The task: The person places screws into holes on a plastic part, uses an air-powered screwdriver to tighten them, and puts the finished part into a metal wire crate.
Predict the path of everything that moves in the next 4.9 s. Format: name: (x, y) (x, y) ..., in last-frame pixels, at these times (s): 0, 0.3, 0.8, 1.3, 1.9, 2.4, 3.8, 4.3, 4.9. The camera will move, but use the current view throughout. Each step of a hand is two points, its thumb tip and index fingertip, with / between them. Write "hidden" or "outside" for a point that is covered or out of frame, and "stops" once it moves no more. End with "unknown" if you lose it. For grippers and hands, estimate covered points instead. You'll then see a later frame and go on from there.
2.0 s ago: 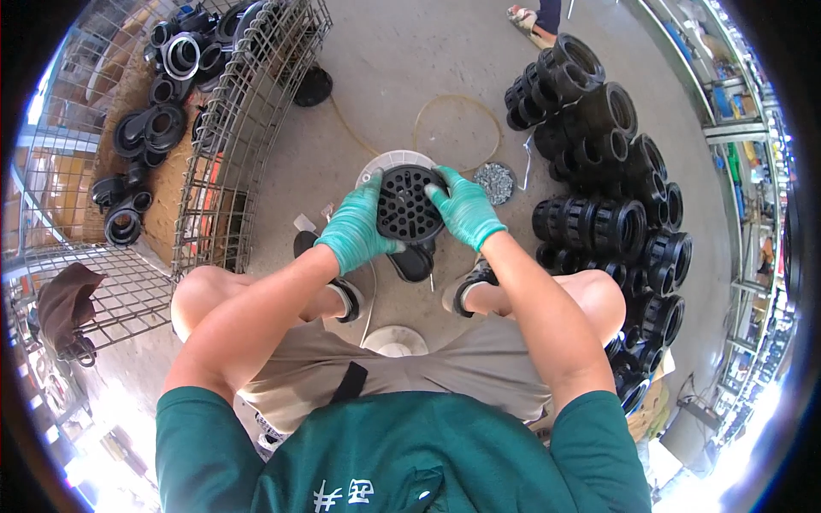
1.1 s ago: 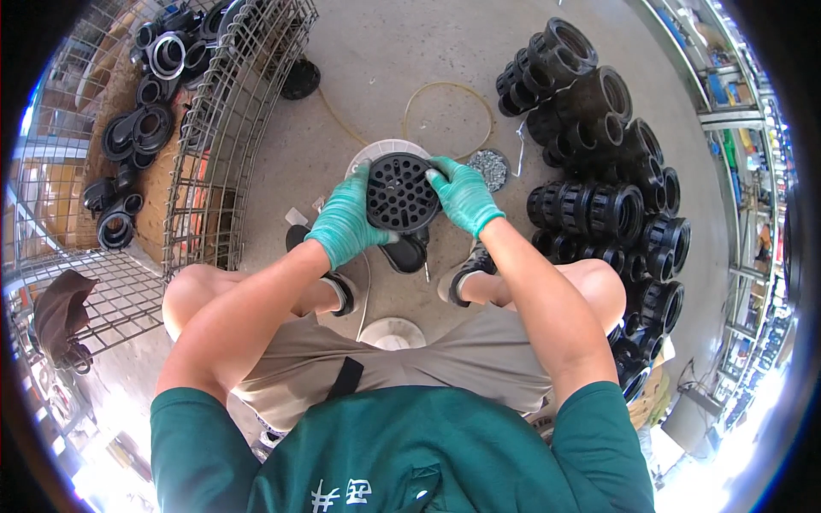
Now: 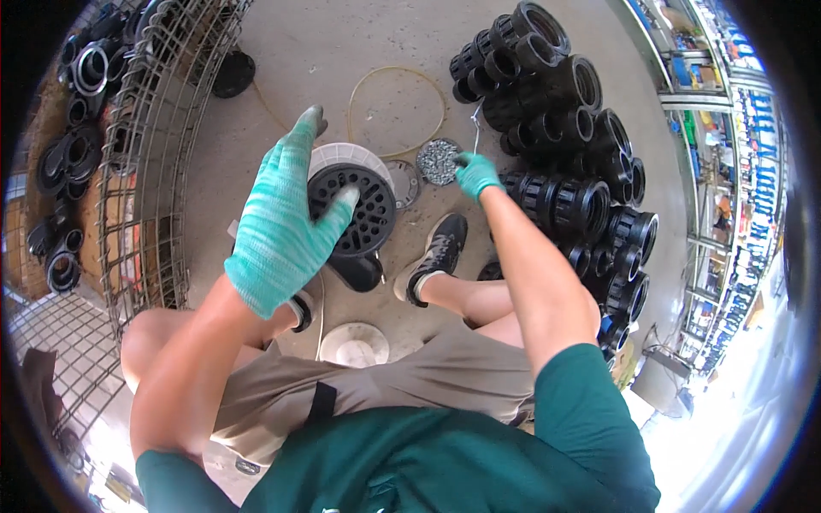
small silver screw: hidden hidden hidden hidden (392, 203) hidden (236, 129) (254, 126) (259, 131)
left hand: (347, 196)/(313, 116) (332, 208)/(313, 136) (327, 209)/(328, 138) (342, 199)/(345, 149) (334, 153)/(393, 180) (359, 200)/(374, 173) (238, 131)/(242, 113) (254, 131)/(259, 115) (260, 136)/(262, 118)
right hand: (456, 167)/(454, 158) (429, 178)/(433, 154) (435, 167)/(434, 159) (462, 145)/(457, 139) (408, 193)/(376, 181) (450, 147)/(428, 133) (387, 204)/(378, 183) (389, 202)/(379, 185) (385, 203)/(371, 192)

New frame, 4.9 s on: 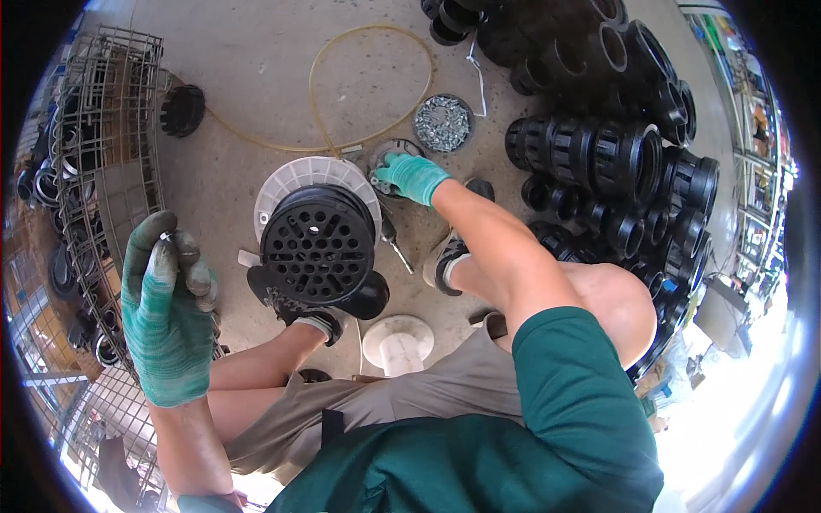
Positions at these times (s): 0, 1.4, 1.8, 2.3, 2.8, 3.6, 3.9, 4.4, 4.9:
small silver screw: (164, 237) hidden hidden (292, 301) (330, 280) hidden hidden hidden hidden
small bunch of silver washers: hidden hidden hidden (372, 251) (364, 289) (351, 278) (347, 280) (342, 281) (335, 270)
left hand: (163, 251)/(167, 212) (223, 226)/(243, 193) (225, 235)/(251, 200) (273, 275)/(315, 244) (316, 245)/(350, 230) (313, 250)/(339, 227) (311, 252)/(337, 227) (310, 250)/(334, 224) (302, 252)/(320, 227)
right hand: (396, 183)/(377, 175) (411, 177)/(409, 171) (410, 151)/(405, 147) (375, 265)/(358, 235) (370, 285)/(351, 261) (369, 277)/(355, 250) (365, 284)/(353, 258) (359, 294)/(345, 266) (388, 228)/(376, 210)

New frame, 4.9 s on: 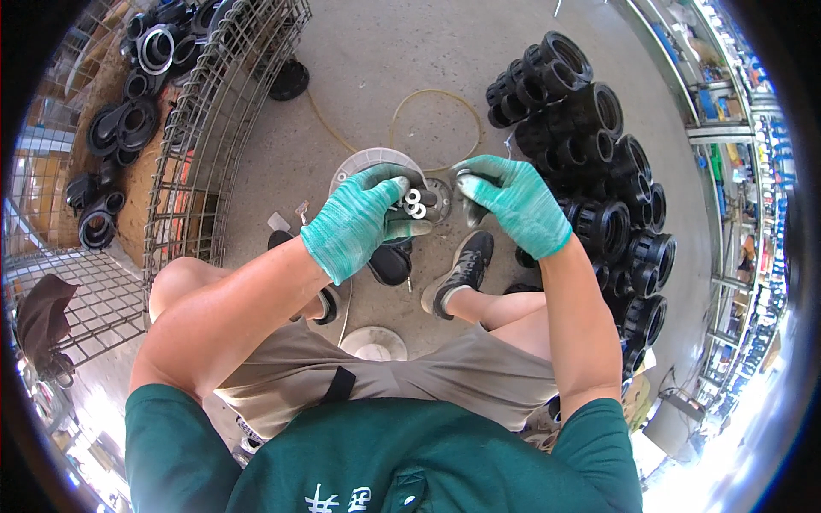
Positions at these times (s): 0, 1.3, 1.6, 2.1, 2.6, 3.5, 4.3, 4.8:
green air-powered screwdriver: hidden (417, 249) (417, 249) (417, 249) (417, 249) (417, 249) (472, 224) (622, 155)
small silver screw: hidden (423, 192) (428, 190) (426, 204) (425, 202) (383, 167) (346, 120) (372, 173)
small bunch of silver washers: (414, 204) (407, 207) (405, 215) (401, 223) (400, 223) hidden hidden hidden
left hand: (404, 180)/(417, 174) (408, 187)/(424, 178) (408, 199)/(419, 184) (415, 197)/(421, 189) (411, 192)/(421, 194) (371, 158)/(376, 172) (333, 130)/(341, 130) (364, 169)/(370, 171)
right hand: (464, 184)/(453, 179) (430, 201)/(422, 189) (437, 201)/(429, 183) (436, 217)/(430, 199) (433, 216)/(432, 198) (448, 184)/(448, 181) (413, 233)/(431, 220) (615, 94)/(557, 85)

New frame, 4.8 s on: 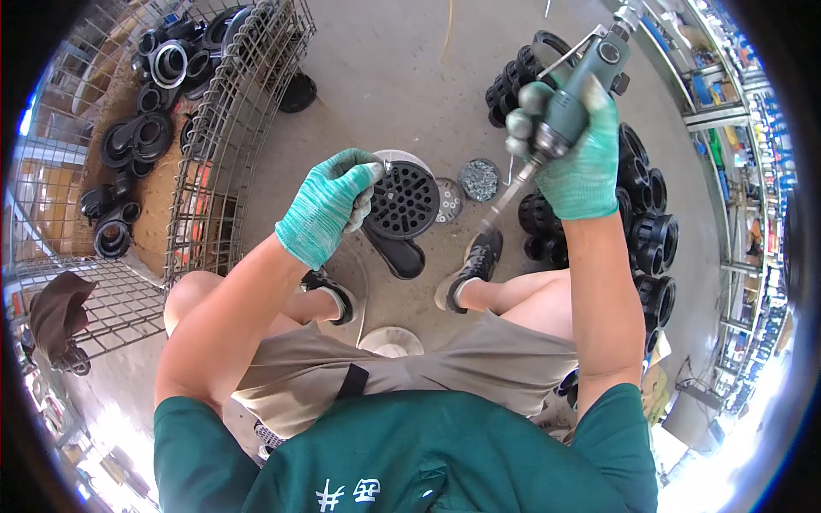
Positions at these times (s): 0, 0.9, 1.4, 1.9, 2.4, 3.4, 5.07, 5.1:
green air-powered screwdriver: (575, 103) (513, 87) (489, 99) (483, 112) (460, 114) (503, 85) (462, 134) (467, 130)
left hand: (378, 165)/(383, 168) (382, 174)/(383, 172) (386, 176)/(382, 161) (390, 177)/(383, 166) (391, 185)/(385, 165) (368, 153)/(378, 143) (397, 157)/(408, 151) (394, 157)/(407, 147)
right hand: (594, 79)/(544, 78) (508, 71)/(512, 62) (460, 102)/(465, 75) (444, 121)/(453, 91) (414, 133)/(418, 102) (466, 101)/(465, 76) (426, 156)/(429, 141) (429, 151)/(434, 137)

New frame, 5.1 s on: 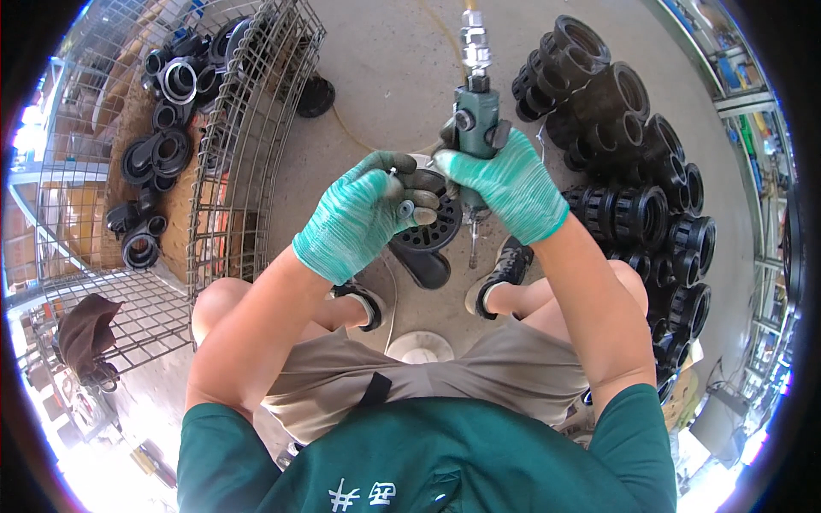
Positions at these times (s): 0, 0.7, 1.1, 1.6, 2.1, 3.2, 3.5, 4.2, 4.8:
green air-powered screwdriver: (476, 139) (512, 150) (500, 144) (497, 143) (482, 143) (507, 143) (592, 117) (566, 121) (539, 138)
small silver screw: (393, 172) hidden hidden hidden hidden (430, 196) (421, 192) (418, 194) (437, 215)
left hand: (400, 172)/(416, 158) (437, 174)/(450, 154) (436, 166)/(446, 158) (431, 166)/(439, 159) (433, 174)/(441, 155) (425, 195)/(429, 192) (410, 189)/(418, 196) (419, 196)/(421, 193) (433, 224)/(428, 208)
right hand: (440, 161)/(446, 143) (497, 140)/(500, 112) (475, 161)/(479, 131) (474, 160)/(476, 135) (460, 170)/(463, 145) (479, 155)/(476, 134) (607, 80)/(596, 76) (573, 83)/(560, 84) (517, 124)/(523, 100)

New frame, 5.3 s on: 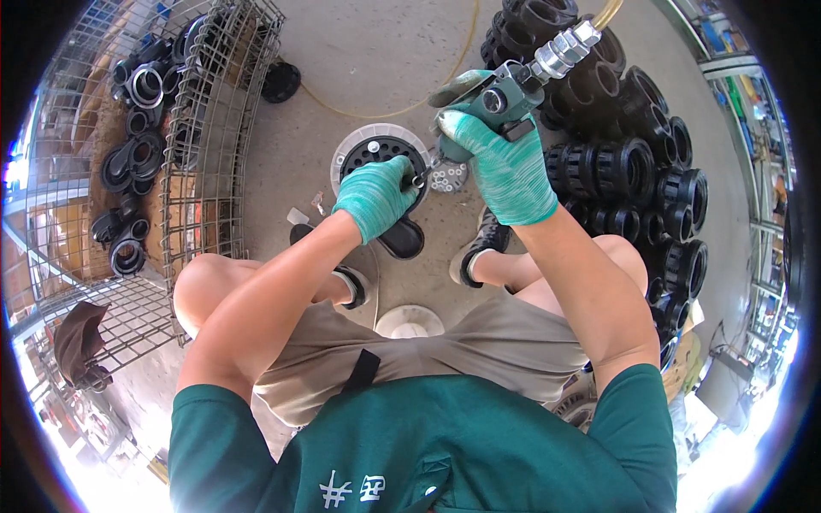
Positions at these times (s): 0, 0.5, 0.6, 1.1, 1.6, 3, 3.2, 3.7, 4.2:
green air-powered screwdriver: (488, 109) (474, 130) (470, 138) (443, 157) (437, 157) (395, 127) (387, 132) (373, 144) (451, 110)
left hand: (416, 187)/(408, 176) (411, 188)/(408, 173) (414, 187)/(408, 173) (419, 190)/(417, 181) (417, 196)/(408, 186) (383, 150)/(397, 133) (387, 151)/(394, 139) (384, 152)/(385, 142) (390, 150)/(400, 130)
right hand: (449, 118)/(455, 86) (431, 151)/(430, 114) (423, 163)/(418, 122) (402, 188)/(396, 158) (401, 191)/(393, 160) (403, 167)/(402, 133) (395, 168)/(398, 134) (391, 176)/(391, 147) (421, 139)/(418, 124)

